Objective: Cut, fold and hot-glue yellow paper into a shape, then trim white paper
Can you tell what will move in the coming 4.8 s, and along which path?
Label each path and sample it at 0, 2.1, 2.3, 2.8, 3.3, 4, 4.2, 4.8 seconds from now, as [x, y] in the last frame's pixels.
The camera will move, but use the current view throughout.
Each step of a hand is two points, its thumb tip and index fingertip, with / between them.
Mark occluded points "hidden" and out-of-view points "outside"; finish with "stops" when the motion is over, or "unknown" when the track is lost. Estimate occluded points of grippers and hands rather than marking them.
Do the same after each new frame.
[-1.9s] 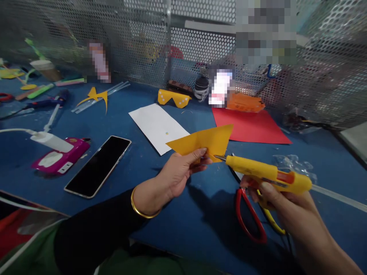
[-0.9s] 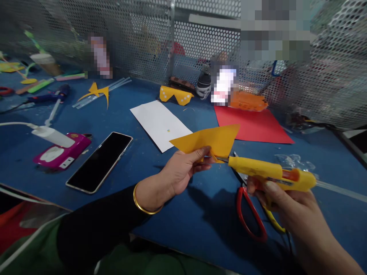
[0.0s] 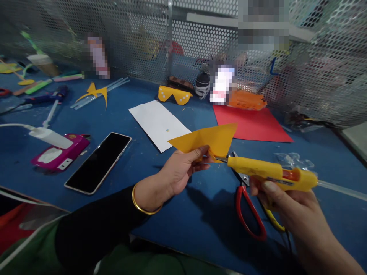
folded yellow paper: [208, 140] [201, 142] [200, 142] [204, 142] [205, 144] stops
yellow hot glue gun: [272, 174] [332, 156] [309, 160] [315, 168] stops
left hand: [209, 145]/[208, 149] [204, 146]/[205, 146] [204, 147]/[204, 145] [208, 147]/[206, 148] [210, 150]/[208, 150] [216, 161]/[212, 153] [216, 159]/[212, 153] [217, 160]/[212, 157]
right hand: [260, 178]/[256, 194] [304, 160]/[310, 159] [301, 165]/[302, 169] [256, 160]/[270, 141] [215, 162]/[228, 148] [215, 162]/[226, 152] [216, 161]/[227, 153] [215, 162]/[224, 155]

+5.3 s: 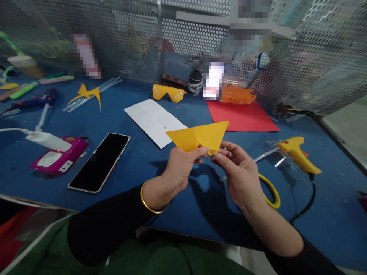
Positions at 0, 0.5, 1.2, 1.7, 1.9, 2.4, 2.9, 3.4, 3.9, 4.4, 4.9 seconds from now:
folded yellow paper: [199, 137] [203, 139] [192, 133] [191, 132] [190, 132] [189, 131] [188, 132] [189, 133] [193, 137] [195, 138] [195, 139]
left hand: [211, 148]/[206, 147] [212, 150]/[208, 149] [205, 143]/[199, 141] [203, 142]/[198, 141] [201, 141]/[197, 140] [201, 140]/[196, 139] [200, 140]/[195, 139] [200, 140]/[196, 141] [206, 145]/[202, 142] stops
right hand: [214, 152]/[221, 144] [214, 152]/[217, 147] [221, 151]/[221, 149] [216, 154]/[216, 155] [216, 154]/[215, 155] [226, 143]/[224, 155] [217, 148]/[214, 145] [218, 144]/[220, 155] [201, 154]/[203, 155] stops

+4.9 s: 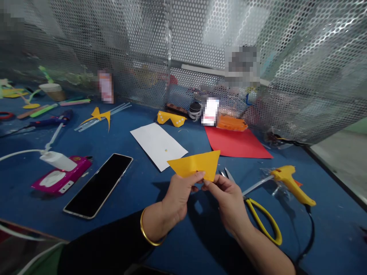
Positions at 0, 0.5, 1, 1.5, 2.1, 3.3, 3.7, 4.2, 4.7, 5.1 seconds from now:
folded yellow paper: [196, 165] [196, 163] [209, 174] [206, 192] [202, 192] stops
left hand: [206, 172]/[202, 171] [207, 172]/[204, 170] [197, 157]/[197, 159] [218, 186]/[216, 180] [215, 183]/[214, 179] [216, 183]/[215, 178] [216, 184]/[214, 181] [216, 186]/[215, 180] [217, 186]/[216, 181] [214, 185]/[213, 183]
right hand: [203, 180]/[204, 182] [206, 176]/[206, 180] [223, 181]/[228, 185] [218, 181]/[220, 185] [213, 179]/[216, 181] [211, 178]/[213, 181] [213, 178]/[213, 181] [221, 171]/[217, 178] [224, 170]/[216, 173] [238, 165]/[243, 191]

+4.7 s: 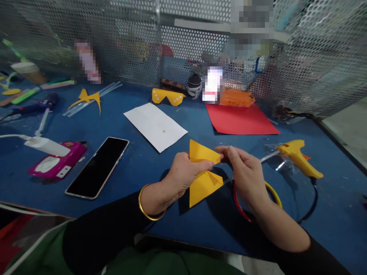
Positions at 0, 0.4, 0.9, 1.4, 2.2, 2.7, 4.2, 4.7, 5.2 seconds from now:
folded yellow paper: [204, 173] [202, 172] [204, 174] [203, 174] [204, 174] [206, 171] [209, 171] [209, 167] [211, 165]
left hand: [217, 164]/[216, 159] [214, 163]/[213, 161] [217, 167]/[216, 163] [217, 166]/[216, 163] [216, 166]/[215, 164] [218, 165]/[217, 161] [211, 148]/[207, 147] [213, 158]/[208, 155] [212, 156]/[208, 154]
right hand: [225, 147]/[217, 151] [241, 141]/[245, 168] [213, 158]/[218, 153] [210, 157]/[215, 164] [212, 156]/[217, 167] [216, 154]/[219, 166] [219, 154]/[214, 150] [227, 150]/[224, 146] [289, 144]/[288, 142]

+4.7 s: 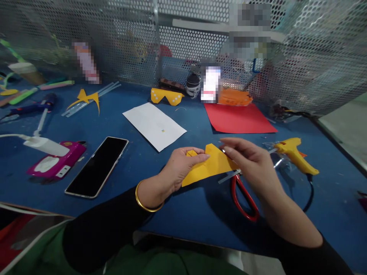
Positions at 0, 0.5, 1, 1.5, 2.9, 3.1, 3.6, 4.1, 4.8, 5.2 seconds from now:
folded yellow paper: [208, 165] [210, 163] [209, 162] [204, 158] stops
yellow hot glue gun: [292, 151] [292, 151] [294, 147] hidden [254, 157] [252, 159] [253, 158] [253, 158] stops
left hand: [212, 156]/[207, 153] [211, 154]/[206, 152] [209, 152]/[207, 152] [207, 147]/[203, 148] [209, 143]/[207, 144] [209, 143]/[206, 145] stops
right hand: [225, 148]/[222, 144] [286, 141]/[285, 139] [285, 157]/[289, 157] unknown

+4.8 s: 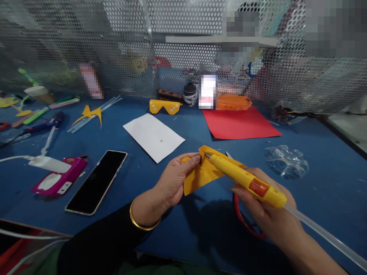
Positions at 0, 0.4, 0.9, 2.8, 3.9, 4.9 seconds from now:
yellow hot glue gun: [247, 180] [247, 181] [247, 180] [313, 145] [284, 149] [285, 150]
right hand: [232, 185]/[236, 183] [232, 184]/[237, 184] [232, 184]/[236, 183] [302, 152]/[308, 149] [298, 157]/[286, 147] [279, 162]/[292, 177]

